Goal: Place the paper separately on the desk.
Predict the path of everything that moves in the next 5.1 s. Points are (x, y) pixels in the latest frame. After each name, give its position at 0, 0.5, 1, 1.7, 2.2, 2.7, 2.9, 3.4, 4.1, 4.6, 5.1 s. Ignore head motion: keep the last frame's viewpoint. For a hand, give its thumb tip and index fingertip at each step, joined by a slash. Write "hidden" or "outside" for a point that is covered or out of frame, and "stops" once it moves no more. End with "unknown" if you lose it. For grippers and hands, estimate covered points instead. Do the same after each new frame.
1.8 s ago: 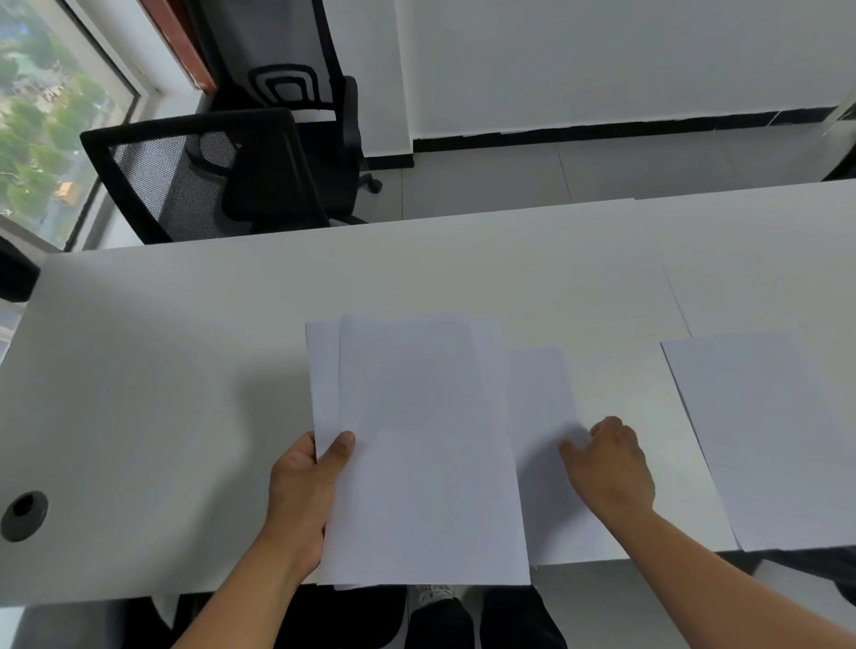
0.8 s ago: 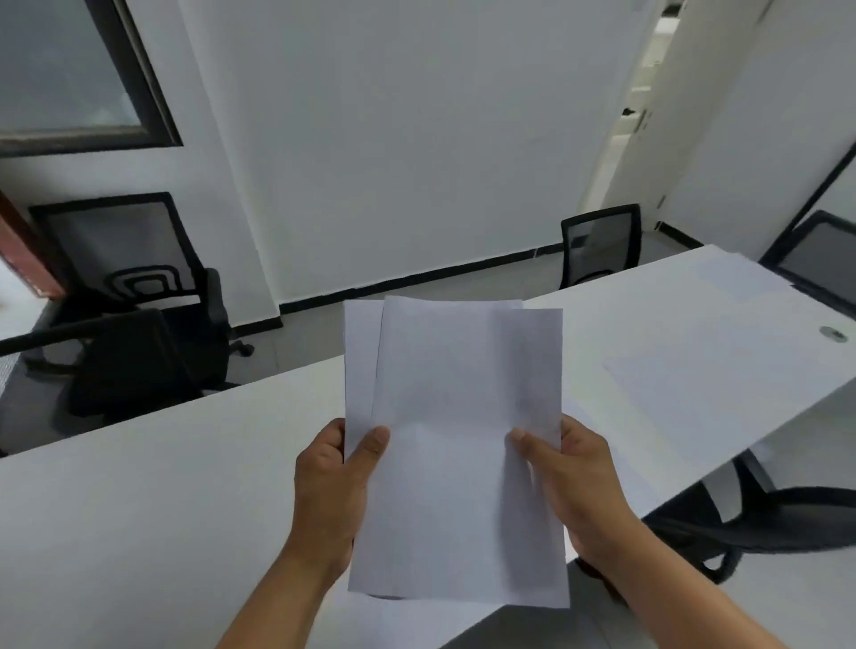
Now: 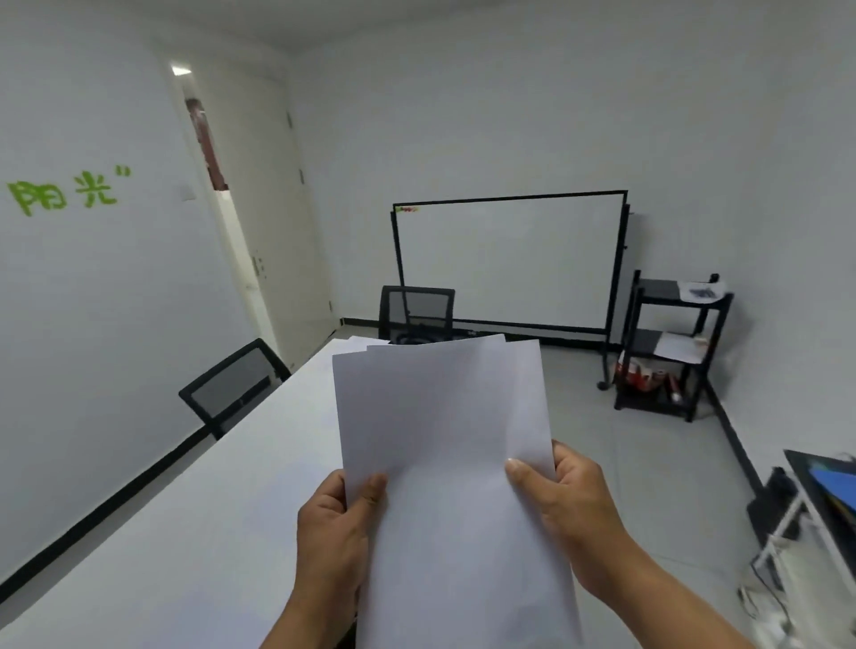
stack of white paper, dealt down to one sheet: (455, 498) (544, 395) (583, 332) (636, 266) (600, 221) (575, 198) (567, 193) (524, 189) (465, 186) (424, 187) (369, 195)
left hand: (382, 480)/(385, 477) (485, 381)/(495, 385) (534, 324)/(548, 326) (594, 258)/(599, 271) (567, 223)/(578, 221) (552, 192)/(548, 208) (545, 189)/(542, 203) (507, 187)/(508, 198) (450, 187)/(454, 194) (413, 189)/(418, 195) (360, 197)/(365, 204)
right hand: (513, 462)/(507, 458) (582, 372)/(585, 372) (616, 309)/(615, 310) (666, 252)/(662, 252) (622, 209)/(619, 209) (591, 190)/(588, 189) (583, 186)/(579, 186) (534, 184)/(533, 186) (472, 182)/(471, 183) (429, 183)/(425, 183) (372, 191)/(371, 191)

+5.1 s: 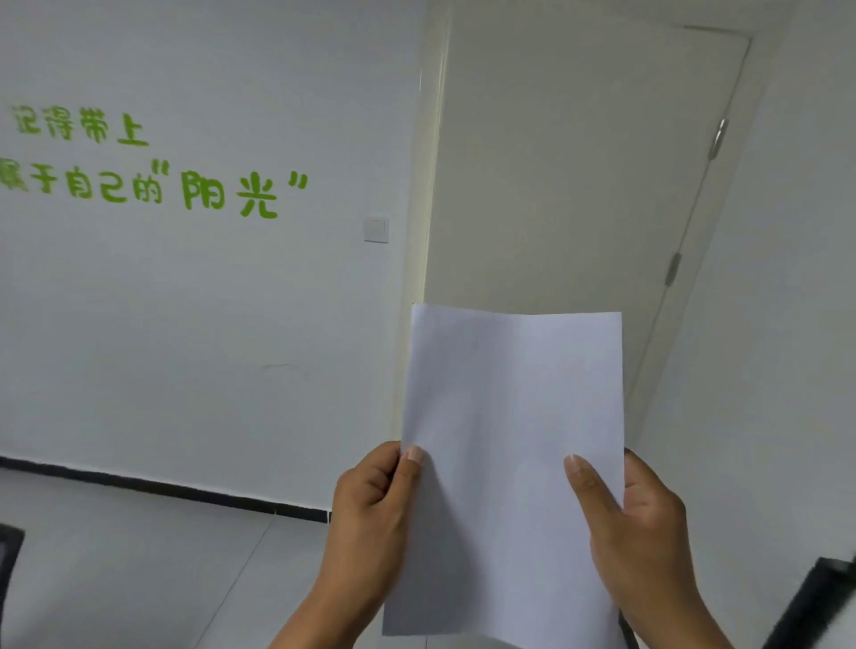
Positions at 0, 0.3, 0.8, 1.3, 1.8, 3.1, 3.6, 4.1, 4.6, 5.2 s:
stack of white paper, dealt down to one sheet: (511, 475) (425, 397) (315, 336) (199, 297) (91, 279) outside outside outside outside outside
left hand: (416, 450)/(404, 504) (353, 385)/(354, 420) (260, 333)/(265, 359) (140, 304)/(147, 325) (29, 285)/(42, 300) outside outside outside outside outside
right hand: (578, 462)/(572, 458) (471, 382)/(467, 379) (341, 324)/(339, 325) (220, 290)/(219, 284) (114, 271)/(116, 274) outside outside outside outside outside

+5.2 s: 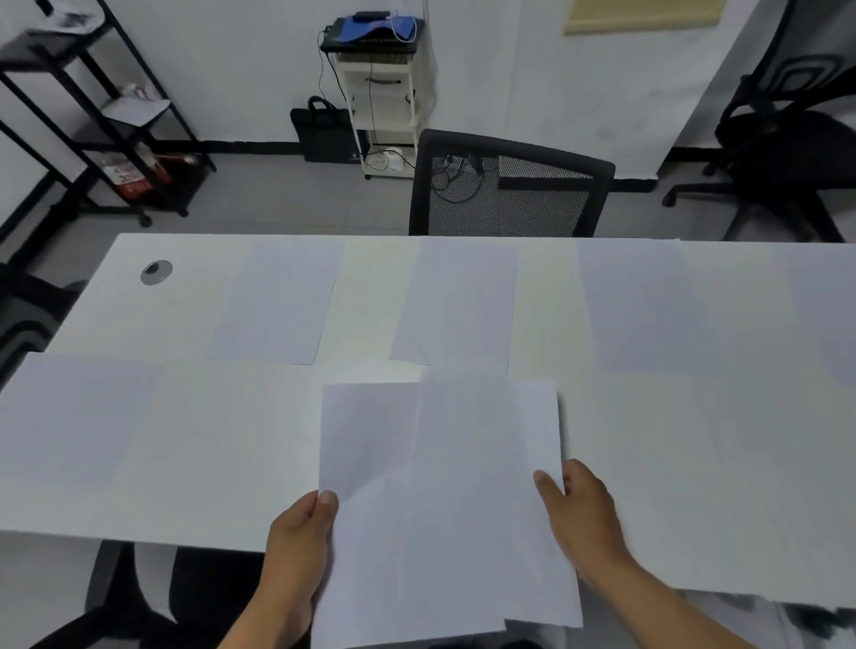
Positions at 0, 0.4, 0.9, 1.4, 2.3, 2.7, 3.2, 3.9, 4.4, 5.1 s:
stack of white paper, dealt down to one sheet: (408, 508) (369, 505) (386, 504) (421, 514) (508, 487) (631, 507) (835, 552) (702, 507) (696, 483) (715, 504)
white paper sheet: (506, 502) (514, 495) (517, 501) (534, 496) (508, 466) (497, 454) stops
white paper sheet: hidden hidden hidden hidden hidden hidden hidden (843, 531) (837, 513) (832, 510)
left hand: (336, 500)/(348, 526) (299, 498)/(315, 522) (311, 486)/(337, 495) (348, 489)/(368, 509) (434, 449)/(453, 472) (548, 471)/(557, 482) (750, 518)/(733, 546) (662, 498)/(681, 525) (637, 475)/(655, 482) (651, 488)/(675, 502)
right hand: (543, 475)/(562, 502) (562, 473)/(584, 498) (554, 474)/(575, 496) (548, 469)/(576, 488) (590, 468)/(629, 508) (722, 510)/(782, 552) outside outside outside outside

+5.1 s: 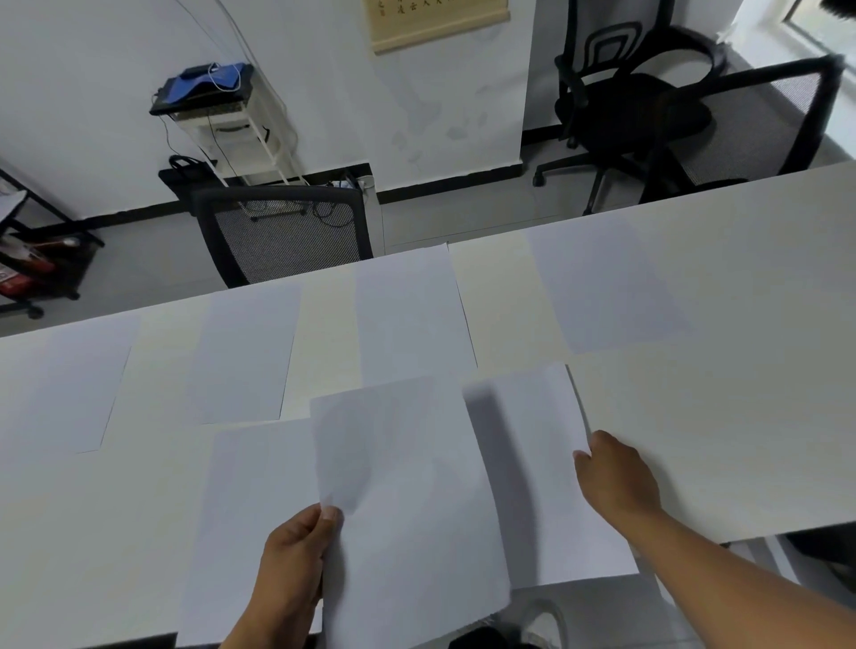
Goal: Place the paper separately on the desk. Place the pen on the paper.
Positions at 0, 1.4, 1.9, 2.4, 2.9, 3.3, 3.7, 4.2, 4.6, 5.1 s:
stack of white paper, dealt down to one sheet: (405, 508) (766, 470) outside outside (838, 424) (831, 421) (853, 417) outside hidden hidden
white paper sheet: (548, 479) (525, 457) (525, 457) (525, 457) (525, 457) (525, 457) (525, 457) (525, 457) hidden hidden
left hand: (338, 511)/(360, 519) (652, 471)/(663, 490) (765, 466)/(780, 490) (748, 441)/(749, 460) (745, 423)/(744, 441) (742, 422)/(740, 442) (749, 423)/(730, 441) (816, 310)/(723, 302) unknown
right hand: (588, 451)/(599, 467) (806, 466)/outside outside outside outside outside outside outside outside/(798, 216) unknown

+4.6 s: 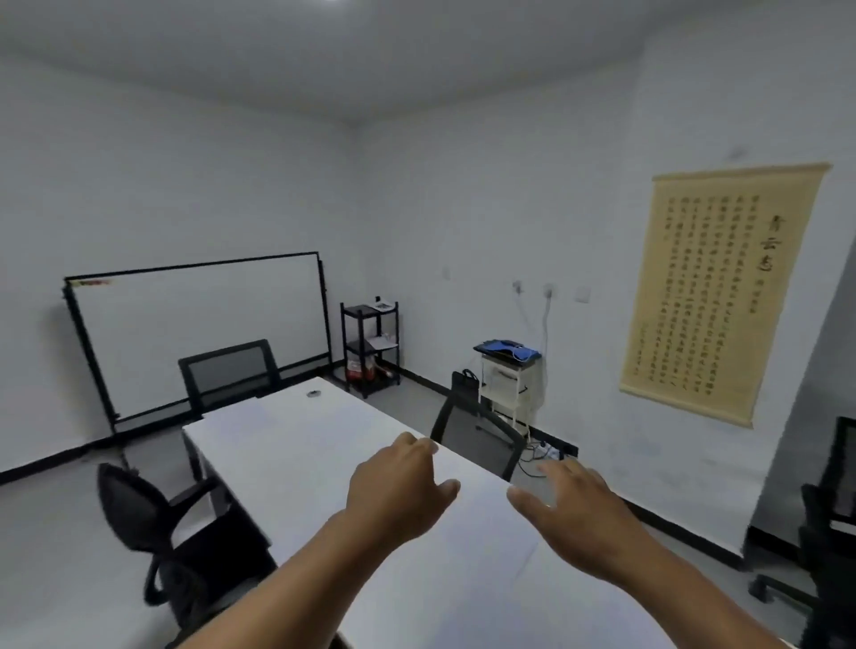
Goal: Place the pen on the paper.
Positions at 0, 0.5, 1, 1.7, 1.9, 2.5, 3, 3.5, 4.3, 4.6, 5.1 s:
left hand: (458, 473)/(436, 438) (34, 426)/(32, 403) outside outside outside outside outside (47, 248)/(47, 245) (169, 255)/(174, 253) (201, 248)/(206, 247) (257, 251)/(260, 252)
right hand: (510, 484)/(532, 460) (76, 418)/(146, 377) outside outside outside outside outside/(5, 248) (67, 252)/(87, 248) (180, 256)/(189, 258) (209, 251)/(217, 253) (263, 251)/(273, 253)

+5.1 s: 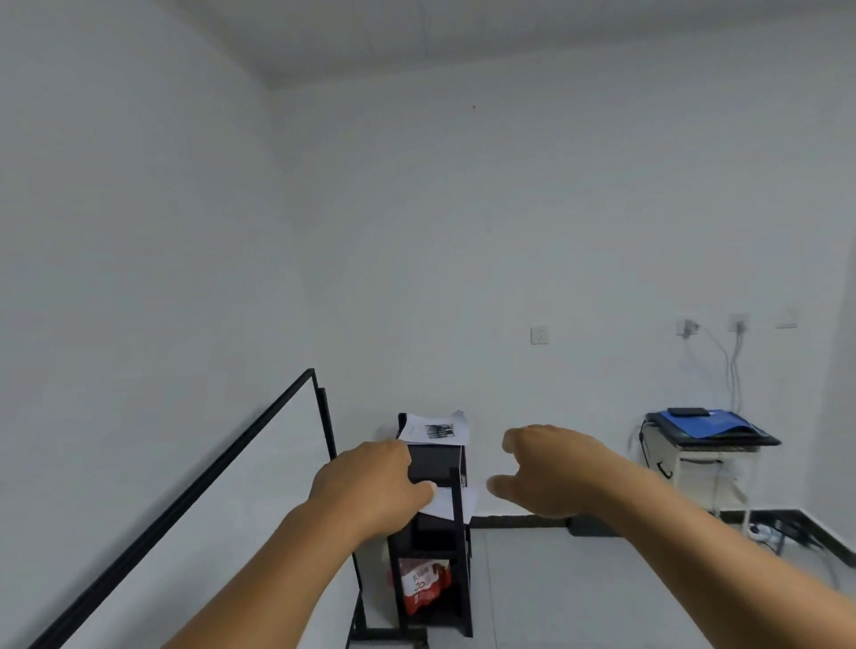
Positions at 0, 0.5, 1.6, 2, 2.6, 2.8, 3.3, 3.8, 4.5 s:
left hand: (429, 482)/(406, 477) (488, 387)/(471, 387) (511, 330)/(498, 328) (498, 321)/(490, 319) (467, 330)/(466, 328) (454, 338)/(452, 337) (428, 350)/(427, 352) (425, 379)/(426, 381) (443, 426)/(442, 429)
right hand: (492, 476)/(511, 457) (526, 393)/(543, 385) (528, 323)/(542, 318) (514, 318)/(526, 314) (476, 327)/(480, 325) (463, 333)/(468, 329) (433, 344)/(439, 337) (426, 370)/(429, 363) (439, 430)/(428, 424)

